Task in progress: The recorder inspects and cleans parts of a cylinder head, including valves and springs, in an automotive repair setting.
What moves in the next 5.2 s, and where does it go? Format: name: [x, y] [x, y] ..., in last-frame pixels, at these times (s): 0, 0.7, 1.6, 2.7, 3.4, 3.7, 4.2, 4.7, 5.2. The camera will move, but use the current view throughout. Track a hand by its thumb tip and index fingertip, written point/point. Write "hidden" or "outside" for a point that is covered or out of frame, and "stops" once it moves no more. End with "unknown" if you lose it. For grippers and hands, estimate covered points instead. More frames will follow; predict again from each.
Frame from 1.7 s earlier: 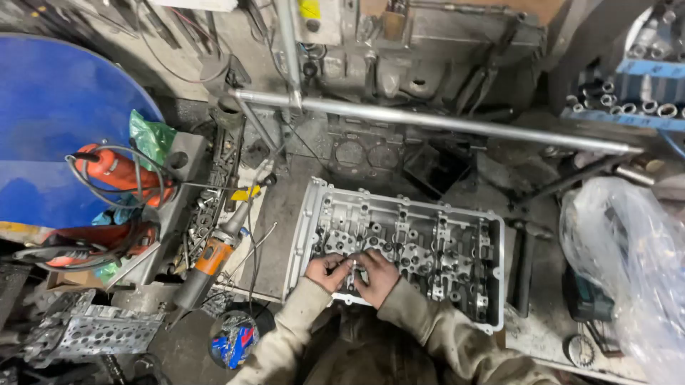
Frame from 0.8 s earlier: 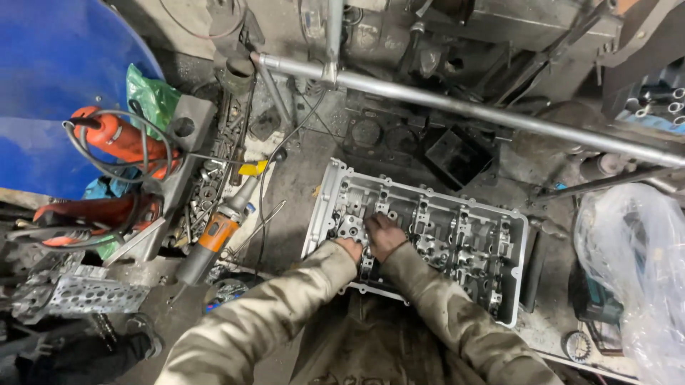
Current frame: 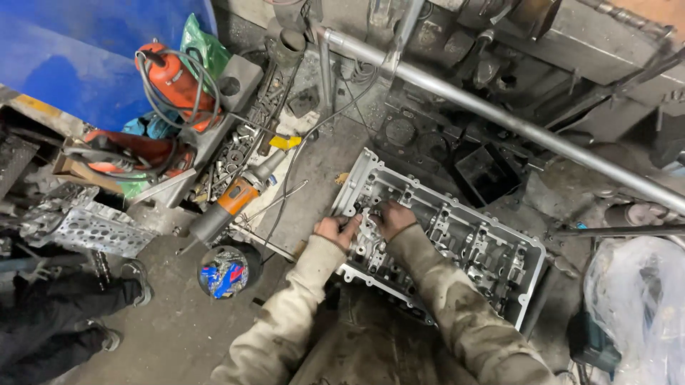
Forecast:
handful of small dark valve stem seals: hidden [359, 243] hidden [347, 251] [379, 294] [349, 315] [347, 299] [367, 291] [376, 275]
left hand: [360, 219]/[351, 227] [357, 231]/[355, 241] [347, 230]/[345, 239] [352, 251]/[356, 232] [392, 276]/[395, 279] [344, 323]/[365, 319] [350, 305]/[361, 300] [385, 303]/[378, 296] [392, 278]/[392, 272]
right hand: [372, 216]/[378, 207] [356, 249]/[357, 229] [369, 221]/[368, 212] [373, 253]/[374, 232] [387, 314]/[387, 298] [410, 249]/[413, 238] [408, 246]/[414, 239] [418, 248]/[413, 233] [419, 247]/[420, 239]

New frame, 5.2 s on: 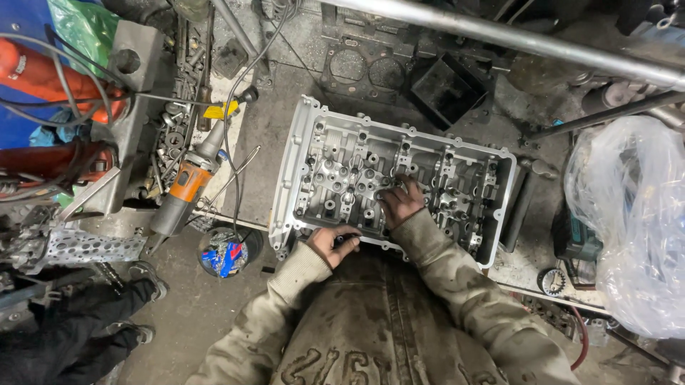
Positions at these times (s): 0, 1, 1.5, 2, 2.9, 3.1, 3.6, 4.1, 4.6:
handful of small dark valve stem seals: [341, 241] [365, 247] [377, 222] [369, 215] [362, 234] [366, 230] [402, 226] hidden hidden
left hand: [357, 241]/[359, 233] [370, 251]/[378, 251] [401, 234]/[399, 223] [385, 218]/[382, 212] [374, 237]/[382, 222] [380, 231]/[382, 208] [415, 240]/[420, 206] [394, 198]/[404, 188] [394, 198]/[400, 192]
right hand: [382, 202]/[381, 193] [407, 210]/[408, 199] [422, 205]/[427, 190] [388, 245]/[394, 225] [399, 196]/[406, 183] [413, 217]/[408, 196] [447, 233]/[448, 220] [469, 218]/[471, 208] [472, 222]/[468, 208]

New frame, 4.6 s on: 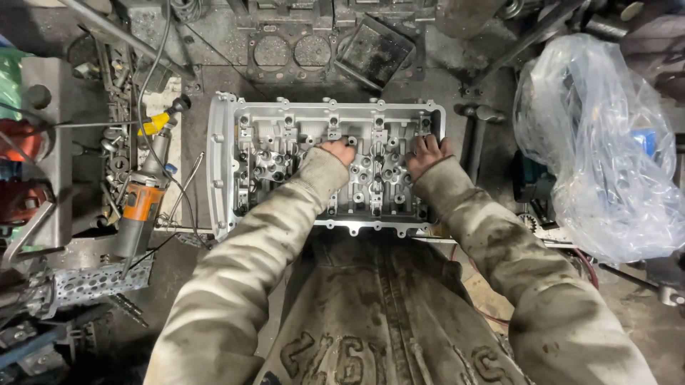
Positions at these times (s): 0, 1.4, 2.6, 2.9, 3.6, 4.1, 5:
left hand: [339, 168]/[345, 160] [351, 187]/[360, 176] [260, 184]/[261, 179] [265, 187]/[269, 178] [290, 168]/[294, 161] [307, 173]/[311, 168] [255, 147]/[269, 133]
right hand: [420, 172]/[415, 158] [397, 184]/[395, 173] [415, 182]/[412, 174] [374, 181]/[381, 169] [357, 180]/[352, 168] [329, 168]/[327, 160] [300, 148]/[301, 138]

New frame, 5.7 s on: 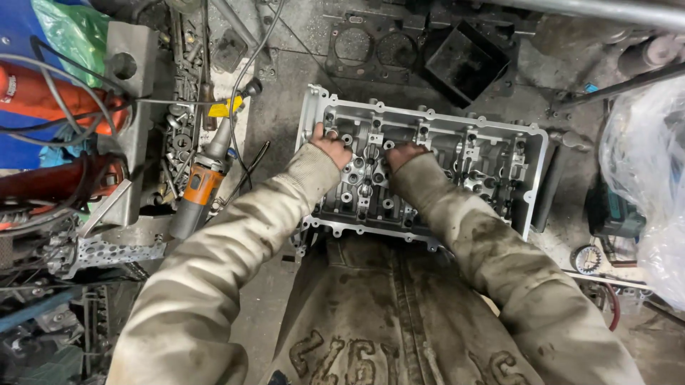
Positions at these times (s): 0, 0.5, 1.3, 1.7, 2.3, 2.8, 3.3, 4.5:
small clear plastic packet: hidden hidden [523, 259] [523, 259] [520, 254] [548, 323] [471, 336] hidden
left hand: [334, 161]/[338, 160] [340, 160]/[346, 156] [390, 250]/[385, 239] [483, 224]/[486, 209] [475, 237]/[473, 229] [569, 340]/[564, 311] [464, 348]/[458, 331] [263, 350]/[260, 354]
right hand: [407, 177]/[407, 171] [366, 174]/[360, 156] [475, 283]/[480, 281] [537, 286]/[543, 269] [534, 269]/[541, 258] [556, 330]/[556, 316] [481, 339]/[480, 330] [320, 384]/[313, 371]

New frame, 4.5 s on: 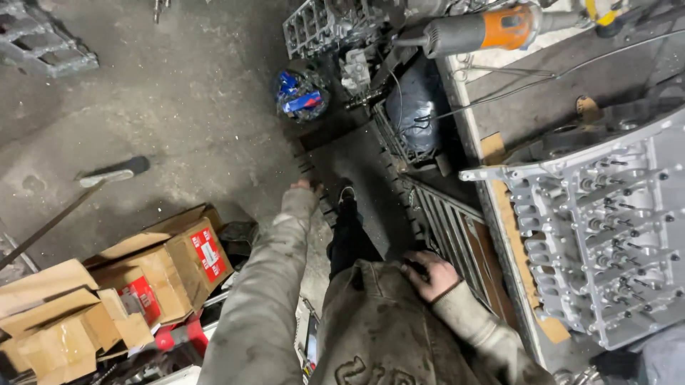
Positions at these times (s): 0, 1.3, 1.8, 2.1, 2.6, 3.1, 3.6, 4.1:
left hand: [322, 186]/[305, 185] [569, 365]/[634, 337] [558, 329]/[640, 316] [563, 306]/[655, 296] [581, 297]/[649, 286] [595, 297]/[632, 288] [582, 295]/[613, 274] [518, 248]/[524, 176]
right hand: [407, 270]/[407, 256] outside outside outside outside outside outside [572, 290]/[616, 277]

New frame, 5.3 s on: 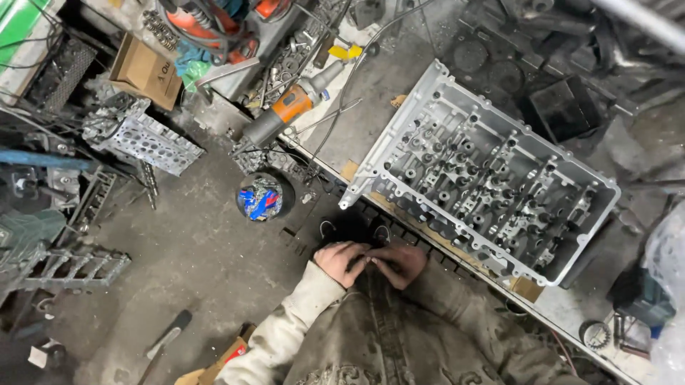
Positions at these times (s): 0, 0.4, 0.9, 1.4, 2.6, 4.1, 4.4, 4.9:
bunch of valve springs: [158, 30] [158, 30] [158, 30] [158, 30] [218, 26] [183, 25] [169, 35] [256, 158]
left hand: [365, 260]/[364, 248] [285, 270]/[288, 251] [179, 229]/[173, 223] [75, 129]/[82, 126] [215, 37]/[214, 13] [189, 41]/[180, 12] [170, 53]/[171, 23] [243, 168]/[267, 148]
right hand: [376, 262]/[370, 254] [310, 262]/[305, 253] [194, 227]/[188, 223] [116, 142]/[112, 137] [219, 13]/outside [190, 30]/[185, 3] [184, 44]/[175, 17] [258, 179]/[269, 161]

